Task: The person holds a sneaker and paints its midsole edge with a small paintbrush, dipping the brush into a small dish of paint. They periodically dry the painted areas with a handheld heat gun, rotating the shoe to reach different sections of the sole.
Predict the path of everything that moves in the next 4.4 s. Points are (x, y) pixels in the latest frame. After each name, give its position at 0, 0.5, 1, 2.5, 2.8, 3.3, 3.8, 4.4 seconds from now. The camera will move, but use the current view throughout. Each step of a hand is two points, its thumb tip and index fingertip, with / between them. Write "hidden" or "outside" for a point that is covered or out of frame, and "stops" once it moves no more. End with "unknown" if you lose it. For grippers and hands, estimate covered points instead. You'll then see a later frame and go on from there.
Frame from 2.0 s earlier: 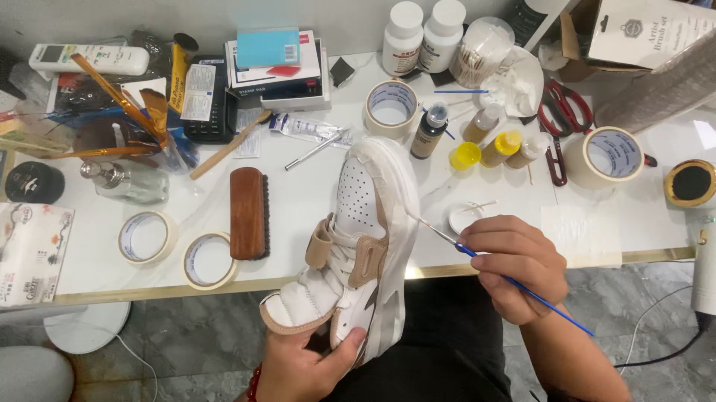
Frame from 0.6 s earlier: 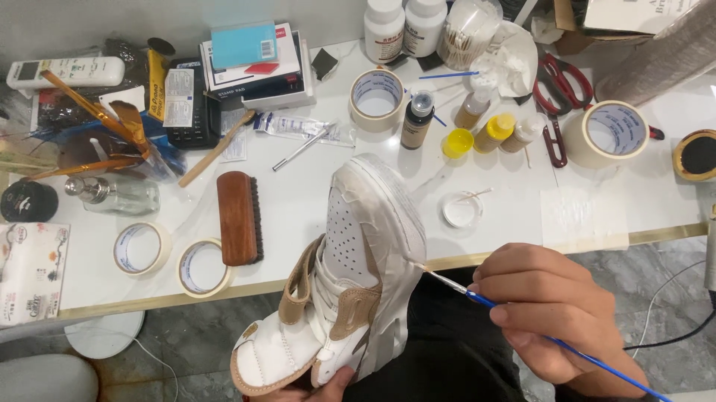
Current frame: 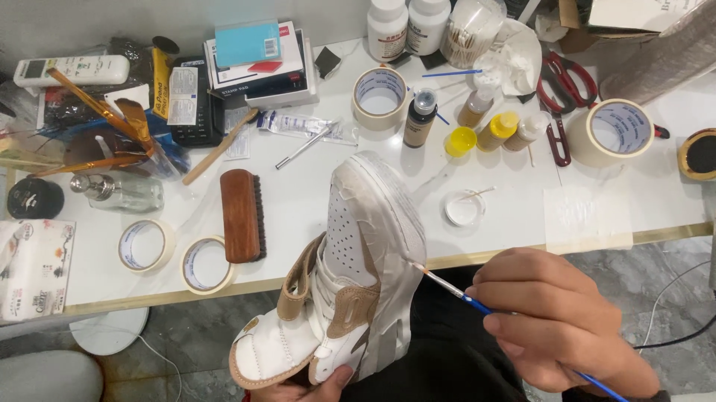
white and tan sneaker: (349, 279) (347, 280) (344, 276) (349, 279) (350, 279) (347, 279) (345, 275) (339, 268)
small blue paintbrush: (524, 333) (498, 338) (488, 341) (503, 336) (500, 340) (485, 342) (466, 350) (504, 339)
left hand: (341, 371)/(321, 315) (336, 368)/(316, 313) (334, 365)/(306, 307) (345, 371)/(330, 318) (346, 371)/(333, 321) (342, 370)/(326, 317) (338, 360)/(312, 307) (331, 350)/(318, 297)
right hand: (496, 319)/(494, 312) (476, 336)/(478, 325) (465, 342)/(470, 328) (489, 339)/(486, 319) (484, 336)/(483, 321) (461, 339)/(469, 318) (444, 338)/(448, 335) (454, 322)/(443, 310)

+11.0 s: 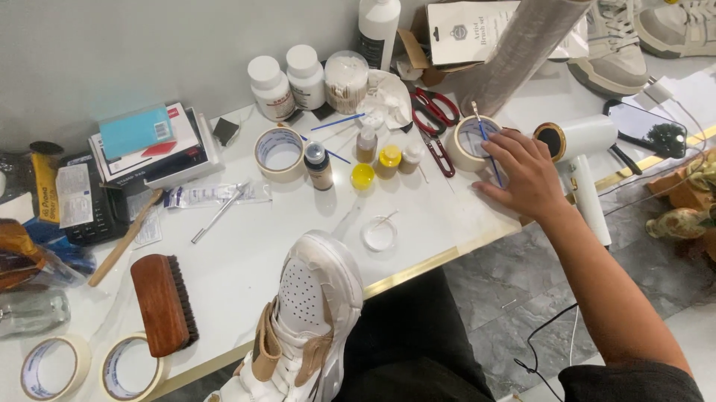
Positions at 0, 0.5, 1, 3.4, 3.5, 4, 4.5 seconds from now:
white and tan sneaker: hidden hidden (278, 321) hidden (229, 367) (223, 354) (217, 342)
pale grey heat gun with gold rim: (576, 145) (569, 140) (555, 233) (315, 252) (314, 254) (312, 272) (308, 254)
right hand: (477, 185)/(487, 145) (561, 182)/(593, 153) (581, 286)/(560, 270) (366, 272)/(370, 257) (359, 274)/(362, 261) (348, 286)/(349, 273) (338, 275)/(338, 262)

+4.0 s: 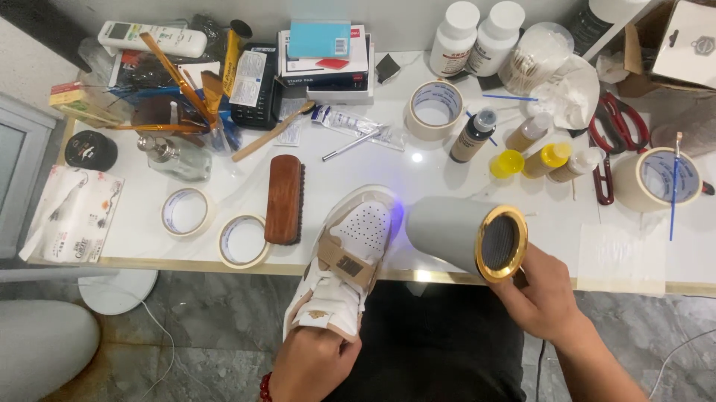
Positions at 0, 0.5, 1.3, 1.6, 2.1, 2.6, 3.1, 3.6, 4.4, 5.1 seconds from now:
white and tan sneaker: (345, 266) (347, 253) (351, 257) (351, 257) (350, 258) (355, 261) (354, 257) (353, 255) (353, 270) (344, 286)
pale grey heat gun with gold rim: (468, 237) (469, 218) (461, 200) (470, 241) (456, 198) (460, 243) (462, 268) (467, 272) (522, 312) (516, 340)
left hand: (355, 328)/(355, 312) (359, 320)/(336, 317) (365, 320)/(334, 277) (365, 322)/(335, 278) (367, 327)/(335, 278) (370, 331)/(337, 273) (357, 320)/(327, 266) (357, 318)/(313, 286) (311, 306)/(301, 286) (305, 287)/(286, 280)
right hand: (486, 268)/(492, 256) (478, 251)/(481, 240) (476, 238)/(477, 224) (487, 273)/(485, 271) (475, 234)/(481, 220) (488, 251)/(491, 225) (487, 277)/(497, 255) (490, 288)/(496, 267) (534, 338)/(540, 306) (549, 351)/(557, 324)

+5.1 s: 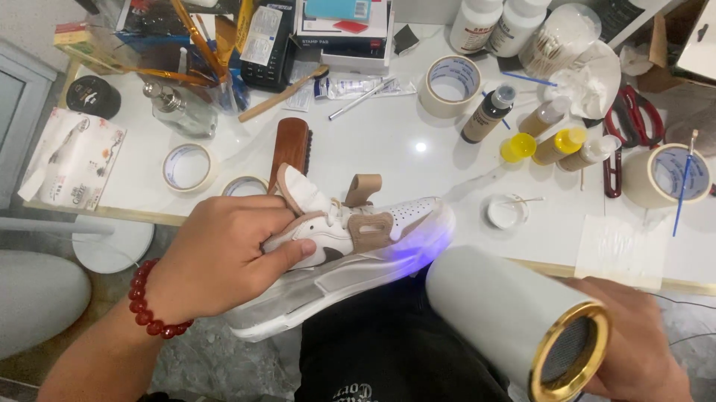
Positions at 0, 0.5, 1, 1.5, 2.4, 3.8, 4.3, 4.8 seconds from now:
white and tan sneaker: (349, 251) (334, 261) (332, 257) (334, 264) (333, 252) (322, 253) (325, 256) (344, 228)
pale grey heat gun with gold rim: (517, 318) (516, 307) (536, 299) (472, 321) (552, 289) hidden hidden (538, 304)
left hand: (309, 249)/(290, 241) (305, 257)/(291, 246) (314, 250)/(299, 242) (319, 250)/(295, 252) (317, 236)/(292, 239) (315, 211)/(284, 230) (315, 229)/(290, 240) (324, 258)/(299, 258)
right hand: (548, 332)/(559, 307) (545, 327)/(558, 299) (543, 326)/(548, 286) (472, 324)/(471, 285) (591, 325)/(593, 303) unknown

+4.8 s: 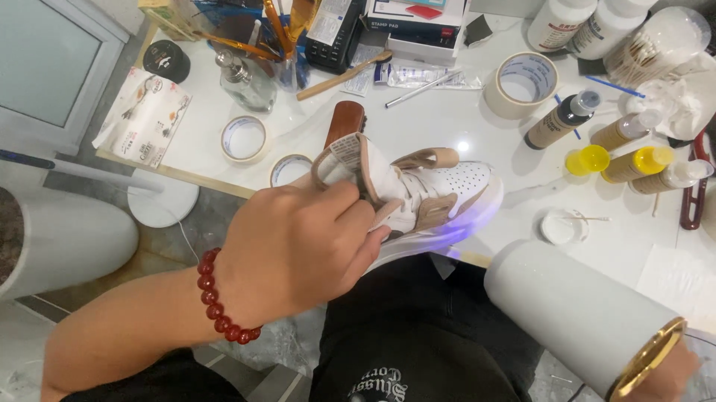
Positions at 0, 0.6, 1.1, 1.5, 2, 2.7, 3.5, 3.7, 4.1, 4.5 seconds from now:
white and tan sneaker: (403, 210) (402, 216) (393, 237) (397, 238) (396, 236) (393, 238) (396, 235) (399, 236) (392, 243) (406, 270)
pale grey heat gun with gold rim: (582, 318) (578, 316) (580, 309) (607, 275) (616, 272) (611, 273) (569, 324) (549, 347) (581, 298) (603, 285)
left hand: (379, 237)/(354, 233) (371, 246)/(341, 247) (362, 249)/(334, 237) (360, 258)/(341, 239) (339, 269)/(320, 255) (335, 268)/(317, 253) (348, 259)/(331, 243) (356, 265)/(333, 258) (343, 271)/(318, 270) (355, 287)/(328, 282)
right hand: (640, 308)/(662, 285) (588, 305)/(602, 289) (580, 310)/(588, 297) (596, 306)/(598, 296) (612, 315)/(610, 303) (603, 315)/(605, 305) (628, 330)/(605, 307) (576, 350)/(587, 326) (575, 340)/(597, 316) (608, 330)/(590, 304)

